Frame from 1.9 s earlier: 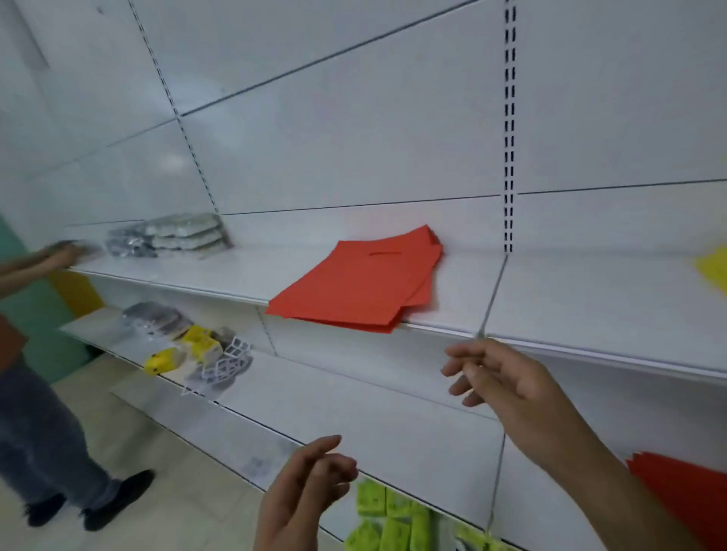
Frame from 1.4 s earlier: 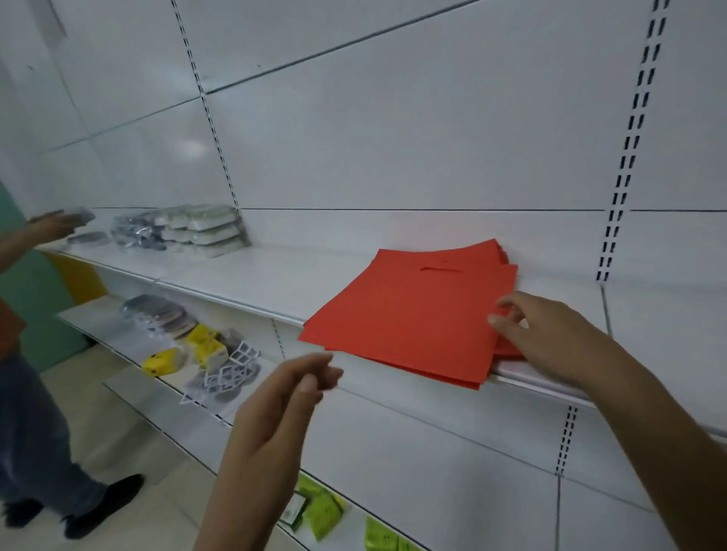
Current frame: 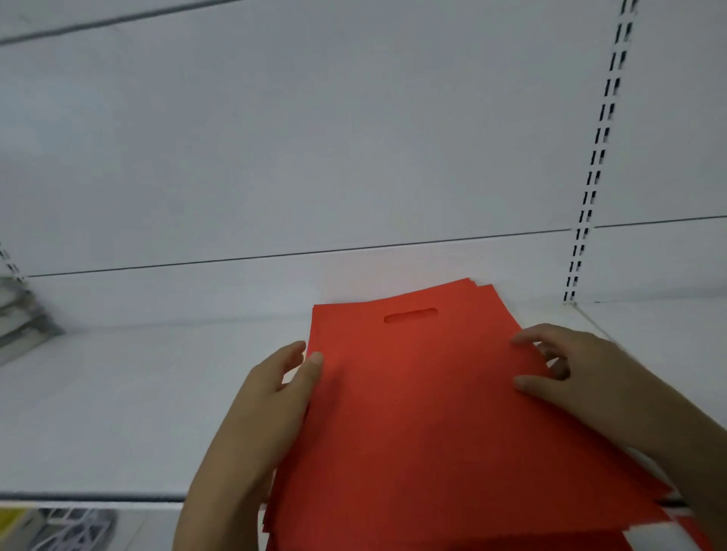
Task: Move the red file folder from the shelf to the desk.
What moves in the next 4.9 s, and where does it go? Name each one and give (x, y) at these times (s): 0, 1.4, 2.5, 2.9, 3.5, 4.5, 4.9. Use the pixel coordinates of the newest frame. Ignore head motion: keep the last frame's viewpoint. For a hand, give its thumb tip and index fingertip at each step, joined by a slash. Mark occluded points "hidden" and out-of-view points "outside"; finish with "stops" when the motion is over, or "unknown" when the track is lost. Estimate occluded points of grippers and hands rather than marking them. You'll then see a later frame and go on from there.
red bags with cut-out handles: (437, 420) (440, 391) (505, 403) outside hidden outside outside
left hand: (318, 351)/(315, 335) (341, 376)/(337, 341) unknown
right hand: (509, 380)/(505, 342) (530, 381)/(519, 339) (670, 440)/(648, 375) unknown

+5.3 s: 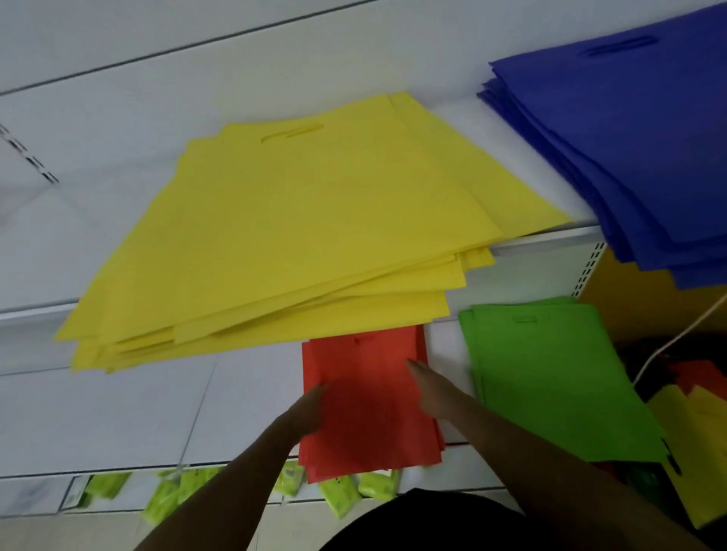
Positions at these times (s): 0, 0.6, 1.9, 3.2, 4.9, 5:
red bags with cut-out handles: (369, 400) (354, 401) stops
left hand: (325, 407)/(332, 382) (233, 432)/(247, 405) outside outside unknown
right hand: (422, 397)/(410, 355) (306, 453)/(294, 428) outside outside outside unknown

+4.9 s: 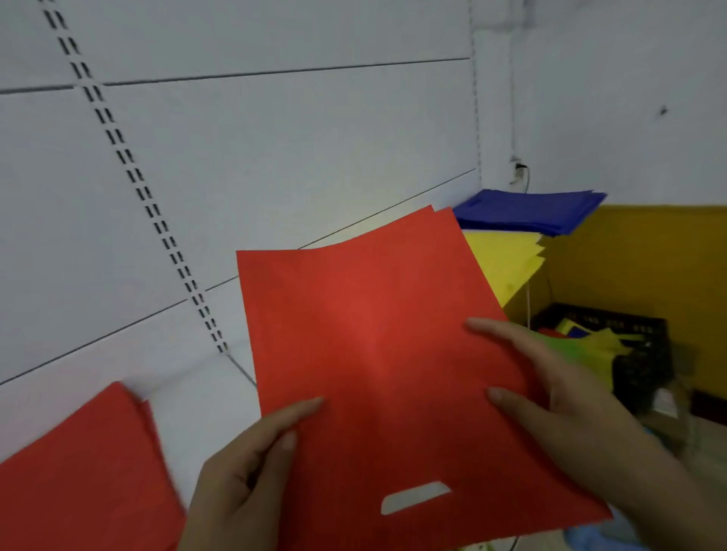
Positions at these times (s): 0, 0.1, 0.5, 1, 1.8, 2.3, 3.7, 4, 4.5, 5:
red bags with cut-out handles: (392, 381) (500, 369) outside (593, 356) (486, 398) (483, 399) (494, 398) hidden hidden hidden
red bags with cut-out handles: (80, 483) (80, 483) (80, 483) (80, 483) (80, 483) (80, 483) (80, 483) (80, 483) (80, 483) outside
right hand: (482, 389)/(467, 318) (579, 384)/(570, 313) outside (642, 380)/(626, 347) (511, 402)/(496, 401) (500, 401)/(485, 401) (392, 493)/(376, 487) (241, 444)/(179, 460) (78, 501)/(89, 486) (54, 522)/(108, 460)

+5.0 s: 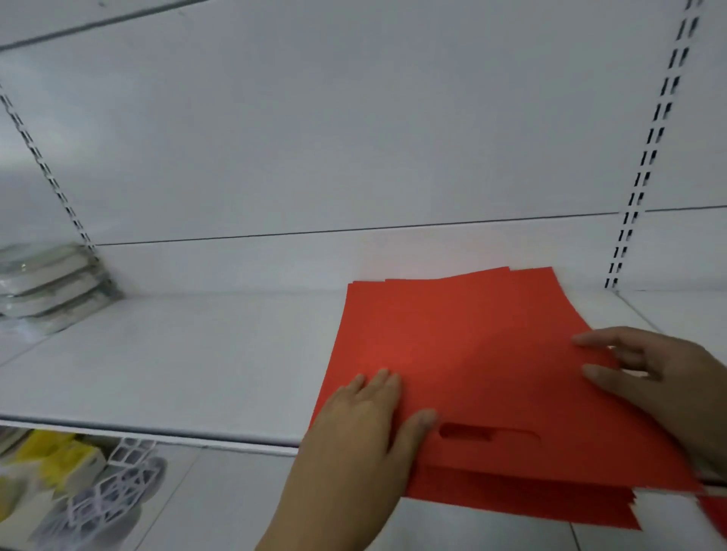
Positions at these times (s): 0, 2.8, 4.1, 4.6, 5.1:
red bags with cut-out handles: (477, 369) outside outside outside outside
left hand: (446, 423)/(411, 364) outside outside outside outside

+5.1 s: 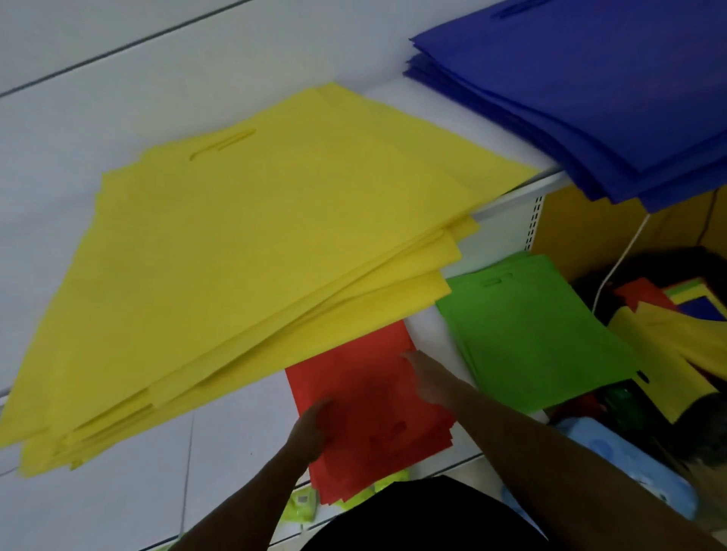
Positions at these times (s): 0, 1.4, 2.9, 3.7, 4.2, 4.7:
red bags with cut-out handles: (369, 407) (283, 399) stops

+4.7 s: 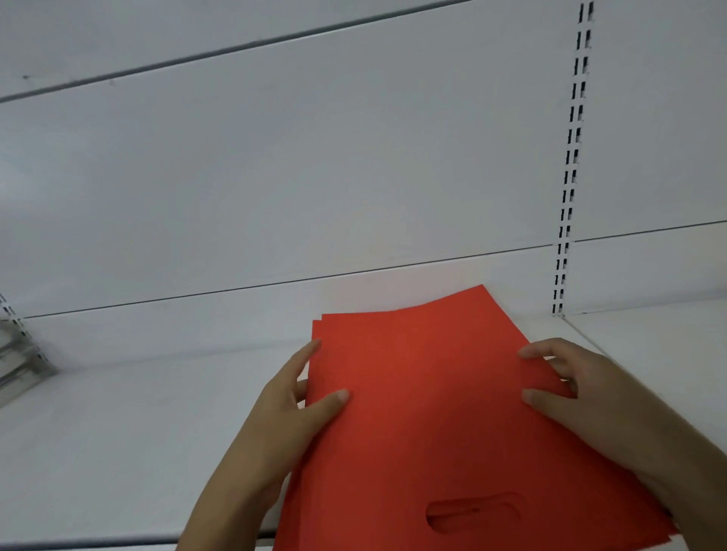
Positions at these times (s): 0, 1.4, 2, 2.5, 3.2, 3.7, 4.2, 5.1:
red bags with cut-out handles: (437, 426) hidden hidden outside outside outside outside hidden

